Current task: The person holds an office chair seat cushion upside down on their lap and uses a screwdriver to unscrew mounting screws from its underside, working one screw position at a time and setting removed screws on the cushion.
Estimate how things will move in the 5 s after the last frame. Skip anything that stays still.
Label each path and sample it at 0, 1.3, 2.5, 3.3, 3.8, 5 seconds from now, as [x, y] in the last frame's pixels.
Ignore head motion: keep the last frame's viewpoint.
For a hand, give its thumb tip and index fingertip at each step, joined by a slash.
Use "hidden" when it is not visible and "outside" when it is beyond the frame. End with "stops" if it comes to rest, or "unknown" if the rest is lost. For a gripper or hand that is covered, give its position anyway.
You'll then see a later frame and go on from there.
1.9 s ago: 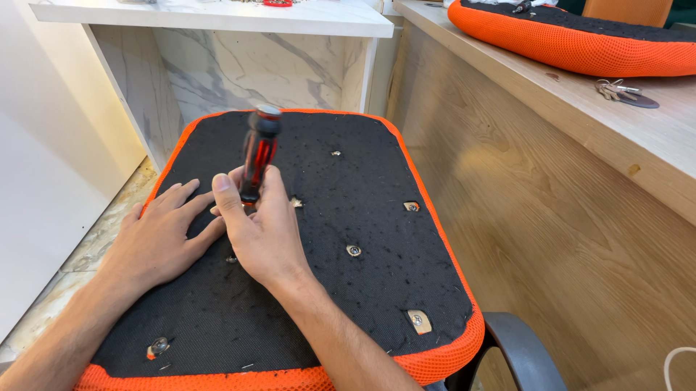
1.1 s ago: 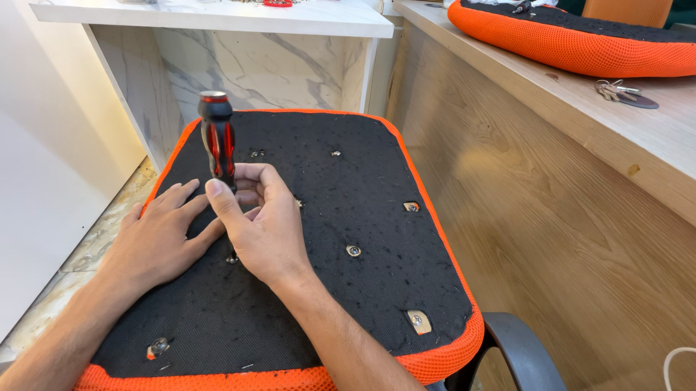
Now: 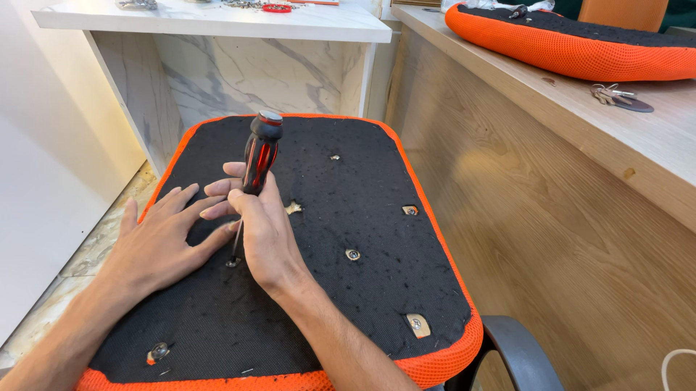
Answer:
red and black screwdriver: [257, 172] [416, 196] [446, 185] [448, 184] [438, 185] [445, 197]
left hand: [226, 235]/[213, 202] [205, 235]/[166, 201] [356, 339]/[379, 302] [361, 334]/[389, 301] stops
right hand: [239, 192]/[229, 165] [403, 195]/[407, 211] [446, 182]/[416, 189] [442, 187]/[417, 192] [454, 188]/[407, 197] [483, 177]/[433, 218]

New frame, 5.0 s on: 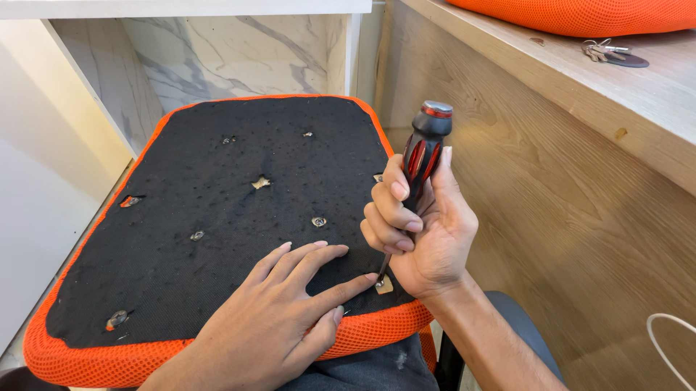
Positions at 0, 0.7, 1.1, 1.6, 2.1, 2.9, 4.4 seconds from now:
red and black screwdriver: [418, 171] [381, 172] [388, 171] [373, 177] [381, 172] [387, 172] [346, 212]
orange seat cushion with black underside: [256, 203] [255, 205] [250, 208] [250, 212] [251, 214] [251, 217] [248, 220]
left hand: [334, 319]/[367, 280] [374, 316]/[369, 278] [376, 287]/[365, 273] [372, 291]/[361, 275] [370, 290]/[362, 277] [366, 286]/[358, 265] [360, 290]/[354, 269]
right hand: [457, 146]/[404, 193] [398, 172]/[358, 169] [413, 165]/[369, 149] [399, 168]/[340, 176] [405, 170]/[352, 181] [397, 177]/[362, 178] [386, 179]/[330, 216]

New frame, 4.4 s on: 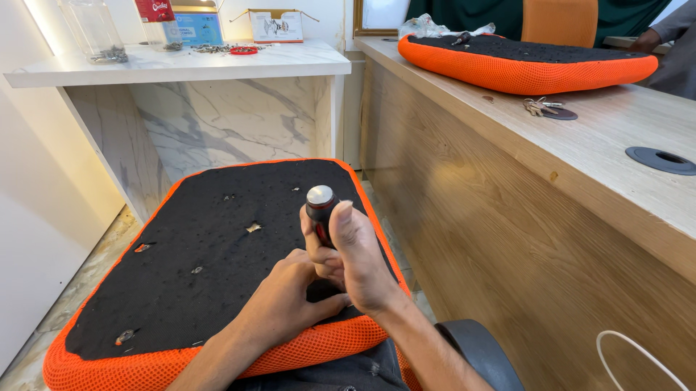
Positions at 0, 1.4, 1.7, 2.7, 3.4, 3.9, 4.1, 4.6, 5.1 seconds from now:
red and black screwdriver: [324, 231] [351, 208] [346, 205] [357, 203] [356, 202] [353, 202] [349, 204] [350, 203] [345, 206]
left hand: [344, 303]/[339, 285] [355, 343]/[342, 279] [355, 344]/[345, 280] [350, 334]/[344, 290] [350, 331]/[341, 292] [345, 308]/[339, 288] [339, 302]/[339, 291] stops
right hand: [352, 204]/[313, 237] [376, 200]/[335, 210] [371, 201]/[334, 209] [373, 202]/[339, 207] [379, 200]/[338, 208] [375, 201]/[338, 208] [373, 201]/[334, 211] [371, 202]/[334, 214] [367, 204]/[332, 216]

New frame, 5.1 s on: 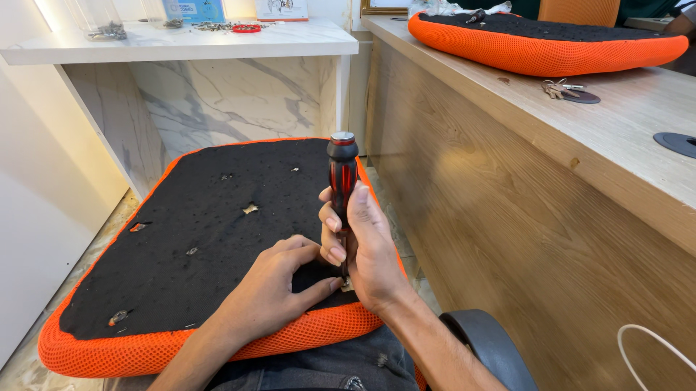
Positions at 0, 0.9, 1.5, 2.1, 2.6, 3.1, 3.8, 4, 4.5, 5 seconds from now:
red and black screwdriver: [343, 189] [343, 184] [339, 186] [337, 181] [325, 186] [321, 182] [318, 183] [310, 188] [318, 184] [321, 184]
left hand: [335, 286]/[330, 266] [316, 291]/[320, 260] [308, 290]/[314, 257] [307, 286]/[314, 257] stops
right hand: [366, 187]/[330, 199] [366, 186]/[327, 195] [365, 186]/[322, 194] [363, 186]/[321, 198] [354, 186]/[309, 205] [334, 197]/[312, 203] [341, 196]/[307, 198] [340, 191]/[302, 205] [346, 194]/[310, 196] [350, 188]/[306, 204]

